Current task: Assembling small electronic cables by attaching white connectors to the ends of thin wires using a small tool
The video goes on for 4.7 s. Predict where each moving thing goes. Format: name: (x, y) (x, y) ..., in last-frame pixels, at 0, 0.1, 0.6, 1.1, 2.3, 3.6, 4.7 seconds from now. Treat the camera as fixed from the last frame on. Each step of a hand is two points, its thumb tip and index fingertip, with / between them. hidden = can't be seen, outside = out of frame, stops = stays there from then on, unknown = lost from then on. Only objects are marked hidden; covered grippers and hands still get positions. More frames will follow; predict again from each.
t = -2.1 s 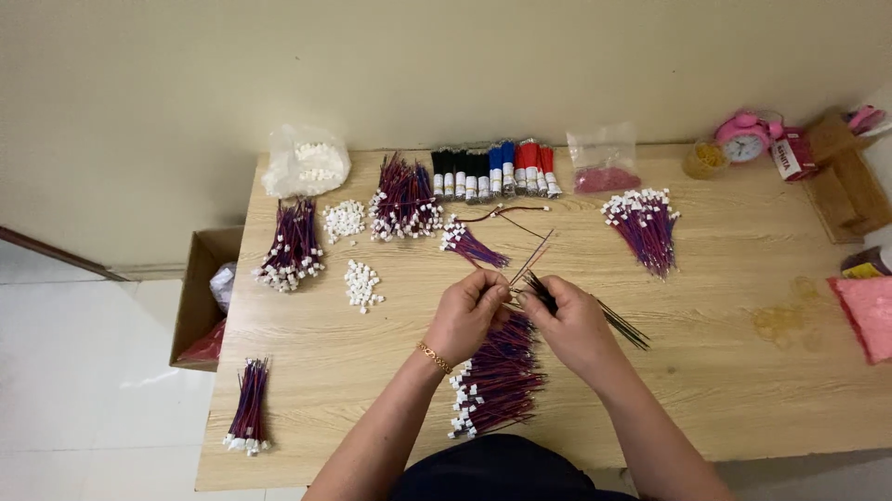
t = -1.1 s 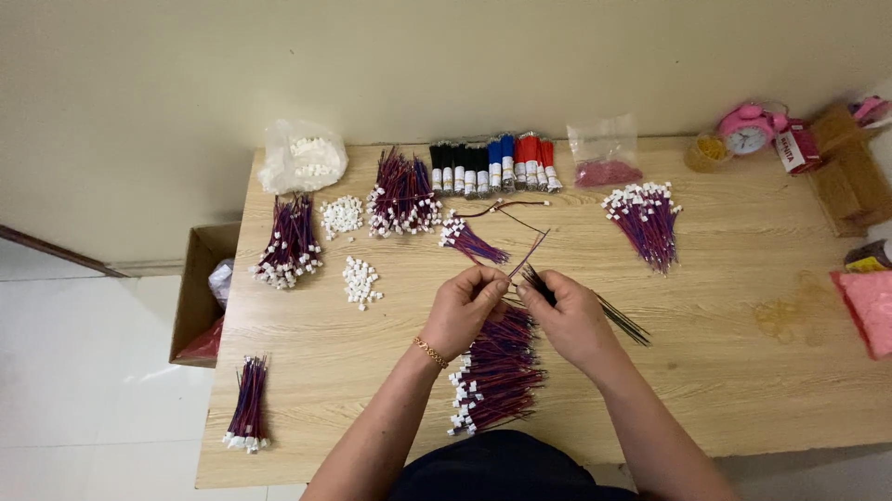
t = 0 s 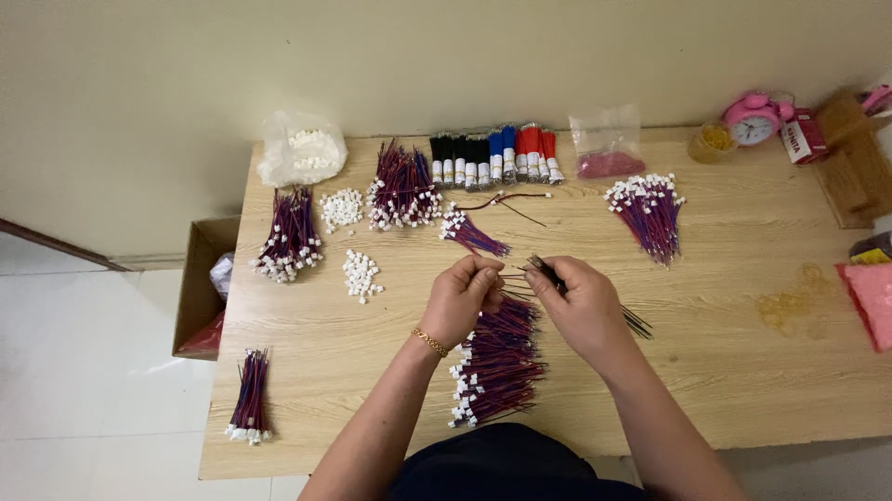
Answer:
bundle of black wires: (588, 296) (589, 294) (585, 296) (587, 292) (585, 295) (620, 290) (628, 292)
red-blue cable with white connector: (513, 283) (511, 284) (510, 284) (511, 284) (509, 285) (537, 278) (540, 277)
left hand: (492, 271)/(502, 268) (494, 273)/(504, 271) (492, 273)/(503, 268) (494, 274)/(504, 270) (494, 275)/(504, 270) (524, 269)/(533, 265) (527, 271)/(535, 264)
right hand: (530, 274)/(533, 271) (534, 271)/(536, 267) (519, 288)/(522, 284) (521, 281)/(525, 280) (513, 287)/(514, 280) (549, 280)/(555, 276) (567, 281)/(566, 284)

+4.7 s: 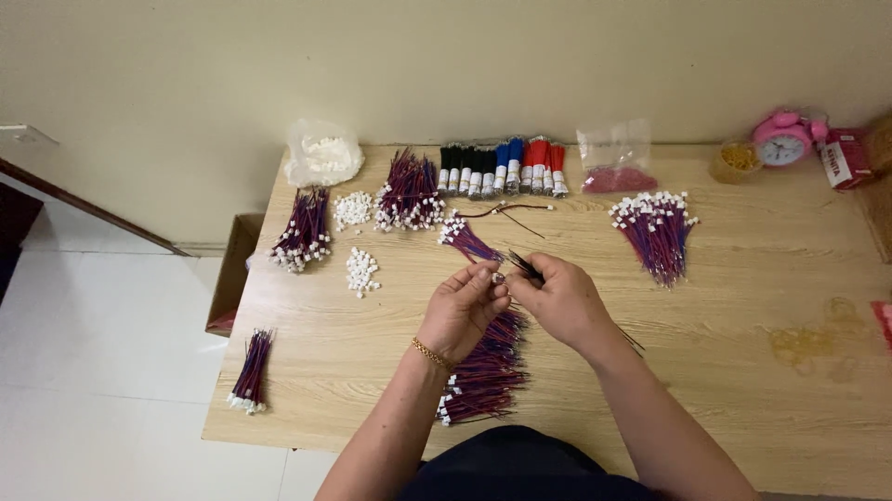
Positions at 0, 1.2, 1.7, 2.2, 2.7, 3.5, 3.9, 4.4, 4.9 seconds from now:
bundle of black wires: (573, 299) (559, 282) (547, 282) (570, 240) (559, 263) (560, 271) (554, 274) (562, 278) (555, 280)
red-blue cable with white connector: (503, 281) (498, 281) (487, 282) (485, 284) hidden hidden hidden hidden hidden
red-blue cable with white connector: hidden hidden hidden (463, 249) (466, 262) (454, 237) (489, 245) (495, 256) (486, 252)
left hand: (486, 273)/(497, 267) (488, 268)/(496, 265) (482, 279)/(487, 276) (449, 260)/(448, 254) (450, 246)/(440, 245) (439, 227)/(433, 224) (489, 246)/(485, 235) (490, 258)/(492, 251) (479, 258)/(483, 247)
right hand: (513, 283)/(515, 287) (501, 269)/(508, 270) (485, 269)/(494, 274) (562, 224)/(549, 236) (514, 235)/(514, 248) (506, 246)/(507, 248) (493, 245)/(494, 245) (501, 253)/(502, 256) (496, 258)/(503, 255)

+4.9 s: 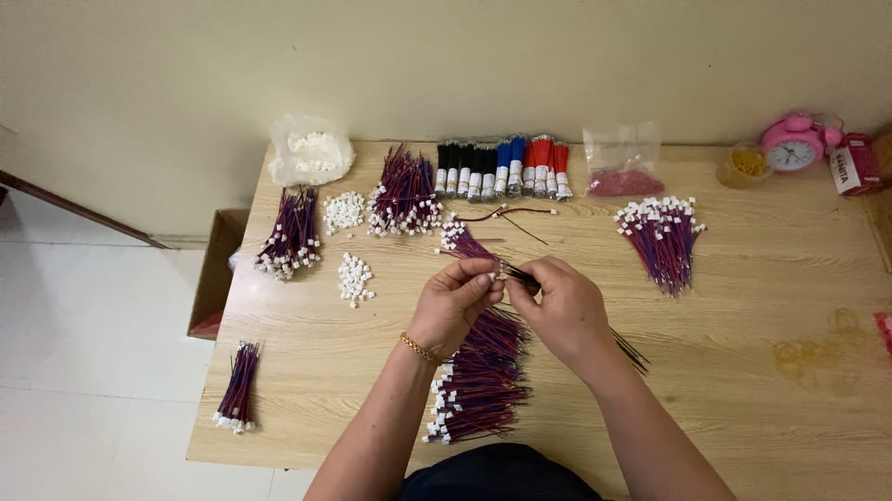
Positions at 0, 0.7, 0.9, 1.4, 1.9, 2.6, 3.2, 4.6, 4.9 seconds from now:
bundle of black wires: (574, 312) (577, 310) (575, 311) (587, 293) (577, 296) (586, 303) (591, 334) (590, 327) (578, 328)
red-blue cable with white connector: (496, 274) (500, 274) (494, 271) (488, 304) hidden hidden hidden hidden hidden
red-blue cable with white connector: hidden hidden hidden hidden (463, 266) (452, 262) (510, 289) (502, 288) (485, 282)
left hand: (488, 279)/(492, 267) (494, 281)/(495, 269) (495, 289)/(497, 279) (470, 307)/(471, 299) (444, 252)/(443, 246) (441, 219)/(449, 212) (501, 283)/(506, 281) (498, 290)/(506, 283) (492, 302)/(497, 297)
right hand: (509, 285)/(517, 282) (510, 284)/(517, 281) (510, 286)/(516, 284) (553, 262)/(544, 268) (530, 267)/(531, 279) (530, 265)/(526, 265) (516, 298)/(516, 294) (527, 300)/(534, 299) (508, 306)/(514, 301)

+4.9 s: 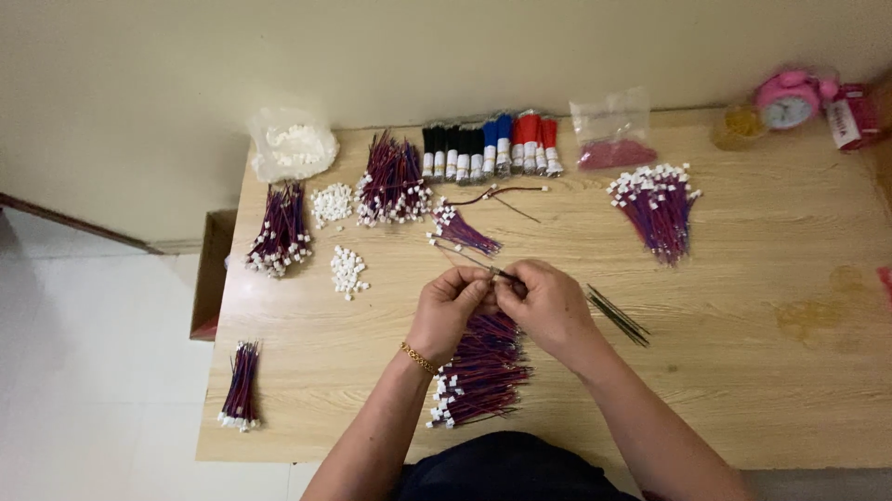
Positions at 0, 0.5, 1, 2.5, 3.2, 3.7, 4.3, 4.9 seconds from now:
bundle of black wires: (571, 302) (592, 277) (569, 270) (572, 324) (560, 310) (569, 310) (569, 296) (577, 293)
red-blue cable with white connector: (477, 263) (487, 285) hidden hidden hidden hidden hidden hidden
red-blue cable with white connector: hidden (457, 252) (452, 258) (502, 288) (489, 288) (494, 290) (489, 281) (493, 278)
left hand: (484, 282)/(490, 277) (439, 264)/(439, 255) (433, 246)/(435, 243) (481, 286)/(485, 270) (474, 285)/(474, 263) (480, 286)/(478, 266) (475, 279)/(474, 262) (479, 276)/(479, 261)
right hand: (499, 285)/(506, 280) (558, 245)/(546, 248) (507, 249)/(507, 246) (508, 300)/(508, 292) (498, 291)/(500, 287) (504, 294)/(510, 297) (498, 281)/(507, 285) (500, 281)/(512, 279)

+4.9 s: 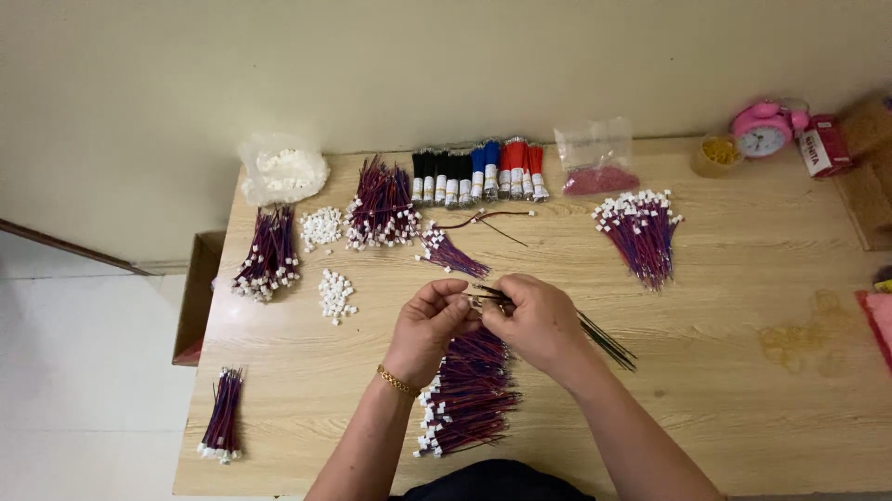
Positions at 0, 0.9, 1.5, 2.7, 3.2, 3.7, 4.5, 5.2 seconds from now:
bundle of black wires: (560, 320) (554, 319) (568, 274) (547, 337) (552, 340) (553, 336) (550, 328) (547, 327)
red-blue cable with white connector: hidden hidden hidden (458, 306) (473, 321) (470, 314) (465, 314) (464, 308)
left hand: (464, 302)/(465, 287) (471, 303)/(471, 292) (458, 312)/(452, 305) (451, 306)/(453, 296) (464, 314)/(468, 309) (461, 308)/(466, 293) (456, 306)/(462, 296) (464, 308)/(468, 300)
right hand: (485, 308)/(496, 307) (480, 303)/(487, 302) (551, 254)/(539, 261) (485, 307)/(480, 307) (482, 321)/(486, 314) (477, 314)/(485, 308) stops

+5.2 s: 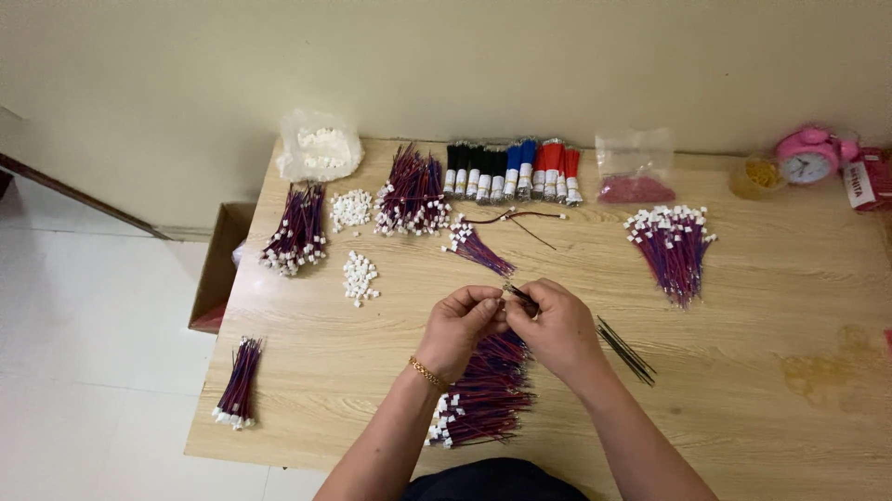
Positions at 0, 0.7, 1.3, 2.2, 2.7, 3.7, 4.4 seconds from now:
bundle of black wires: (583, 330) (570, 323) (582, 292) (597, 322) (606, 342) (594, 329) (593, 289)
red-blue cable with white connector: (502, 302) (491, 300) (495, 285) hidden hidden hidden hidden
red-blue cable with white connector: hidden hidden (465, 261) (514, 278) (526, 299) (504, 284) (498, 305)
left hand: (496, 303)/(500, 295) (487, 308)/(491, 303) (449, 253)/(445, 240) (506, 281)/(508, 272) (523, 303)/(526, 300) (503, 293)/(515, 288) (464, 289)/(459, 282)
right hand: (510, 307)/(516, 308) (495, 302)/(502, 304) (532, 258)/(526, 271) (527, 284)/(525, 284) (535, 308)/(535, 304) (517, 304)/(525, 305) (551, 260)/(544, 269)

